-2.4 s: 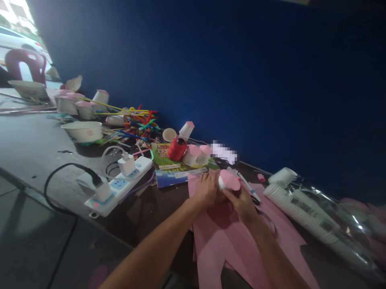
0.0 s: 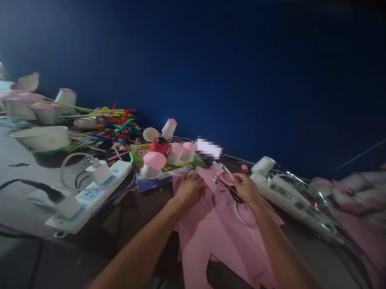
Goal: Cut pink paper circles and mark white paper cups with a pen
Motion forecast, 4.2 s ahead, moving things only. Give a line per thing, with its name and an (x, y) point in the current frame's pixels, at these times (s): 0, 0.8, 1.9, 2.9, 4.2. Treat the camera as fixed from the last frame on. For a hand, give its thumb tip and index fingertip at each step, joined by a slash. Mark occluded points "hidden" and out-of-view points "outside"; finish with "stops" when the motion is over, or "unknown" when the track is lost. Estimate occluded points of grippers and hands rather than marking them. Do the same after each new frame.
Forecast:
pink paper circle: hidden hidden (219, 182) (206, 169) (206, 168)
left hand: (203, 187)/(203, 185) (200, 184)/(203, 179) (214, 179)/(210, 183) (205, 171)/(201, 176) (203, 170)/(200, 176)
right hand: (233, 178)/(230, 176) (217, 210)/(210, 199) unknown

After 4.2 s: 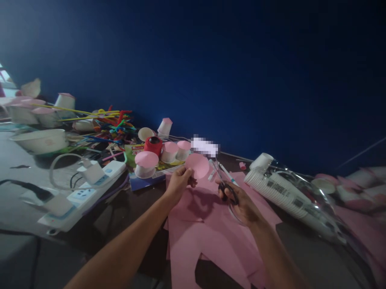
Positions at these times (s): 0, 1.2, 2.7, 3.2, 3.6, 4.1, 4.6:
black-handled scissors: (224, 185) (214, 189) (211, 192) (210, 192) (209, 193) (209, 193) (213, 190)
right hand: (224, 188)/(217, 182) (214, 196)/(209, 191) (208, 200)/(206, 192) (208, 200)/(206, 193) (207, 202)/(206, 194) (207, 202)/(206, 194) (218, 198)/(218, 188)

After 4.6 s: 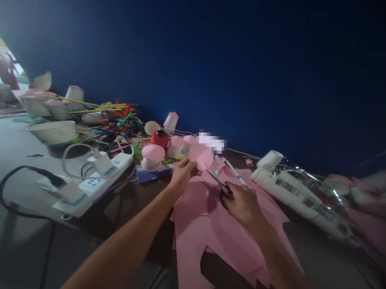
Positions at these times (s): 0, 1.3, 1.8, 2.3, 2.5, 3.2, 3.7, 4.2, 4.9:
pink paper circle: (201, 157) (218, 174) (219, 174) (220, 176) (220, 176) (223, 175) (210, 167) (201, 160) (199, 160)
black-handled scissors: (221, 185) (217, 191) stops
left hand: (198, 161)/(195, 165) (213, 180)/(207, 181) (213, 179)/(208, 181) (217, 179)/(213, 179) (219, 181)/(215, 179) (225, 186)/(220, 187) (210, 175)/(206, 182) (203, 168)/(199, 175) (200, 168)/(197, 174)
right hand: (224, 194)/(224, 183) (227, 182)/(228, 188) (223, 183)/(228, 188) (223, 183)/(226, 186) (223, 182)/(225, 185) (224, 183)/(226, 183) (232, 181)/(233, 175) (253, 179)/(250, 177) (224, 166)/(232, 162)

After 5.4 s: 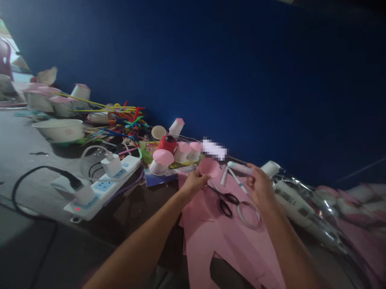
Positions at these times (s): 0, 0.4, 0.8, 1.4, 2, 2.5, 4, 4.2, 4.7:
pink paper circle: (209, 168) (220, 188) (218, 201) (214, 208) (210, 213) (209, 214) (212, 211) (213, 209) (214, 207)
glue tube with pink end: (241, 169) (260, 183) (255, 199) (234, 197) (228, 202) (226, 203) (244, 192) (249, 185) (236, 184)
left hand: (210, 175)/(205, 180) (214, 196)/(207, 200) (213, 204)/(202, 211) (212, 199)/(222, 201) (208, 203)/(216, 205) (210, 203)/(215, 206) (211, 204)/(216, 205) (212, 199)/(217, 201) (209, 200)/(207, 193)
right hand: (250, 166)/(246, 165) (279, 180)/(268, 182) (275, 184)/(256, 188) (237, 191)/(236, 191) (226, 200)/(226, 197) (223, 204)/(223, 201) (251, 188)/(250, 186) (251, 186)/(254, 182) (242, 188)/(242, 184)

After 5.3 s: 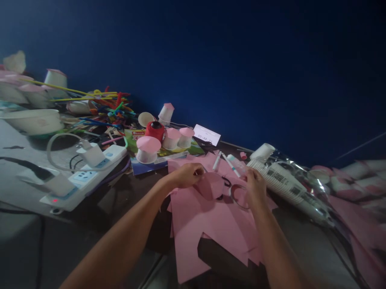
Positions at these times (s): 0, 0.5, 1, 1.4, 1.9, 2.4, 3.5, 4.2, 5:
pink paper circle: (210, 185) (217, 191) (219, 192) (218, 190) (218, 174) (214, 170) (215, 170) (217, 173) (218, 173)
glue tube with pink end: (238, 164) (228, 164) (224, 168) (223, 173) hidden hidden hidden hidden hidden
left hand: (201, 177)/(202, 178) (209, 184)/(207, 183) (211, 184)/(207, 184) (210, 181)/(206, 181) (209, 175)/(205, 174) (211, 173)/(207, 174) (215, 177)/(208, 178) (212, 179)/(211, 180) (212, 177)/(212, 180)
right hand: (246, 168)/(242, 169) (237, 168)/(234, 171) (234, 169)/(231, 175) (239, 166)/(231, 169) (226, 175)/(228, 181) (221, 175)/(222, 181) (220, 175)/(217, 179) stops

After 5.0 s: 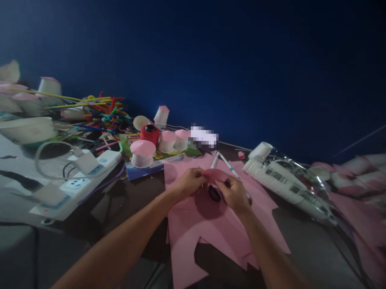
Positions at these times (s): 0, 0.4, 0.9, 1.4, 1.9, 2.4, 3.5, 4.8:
pink paper circle: (215, 175) (216, 174) (217, 172) (225, 169) (217, 178) (220, 192) (235, 175) (238, 173)
left hand: (208, 180)/(208, 183) (210, 182)/(209, 185) (214, 181)/(208, 185) (213, 174)/(208, 178) (210, 177)/(207, 181) (209, 184)/(209, 187) (193, 161)/(193, 159) (200, 157)/(199, 163)
right hand: (216, 179)/(215, 183) (217, 177)/(216, 183) (223, 175)/(221, 169) (224, 173)/(227, 175) (238, 172)/(222, 167) (227, 171)/(211, 174) (241, 166)/(226, 164) (240, 167)/(235, 163)

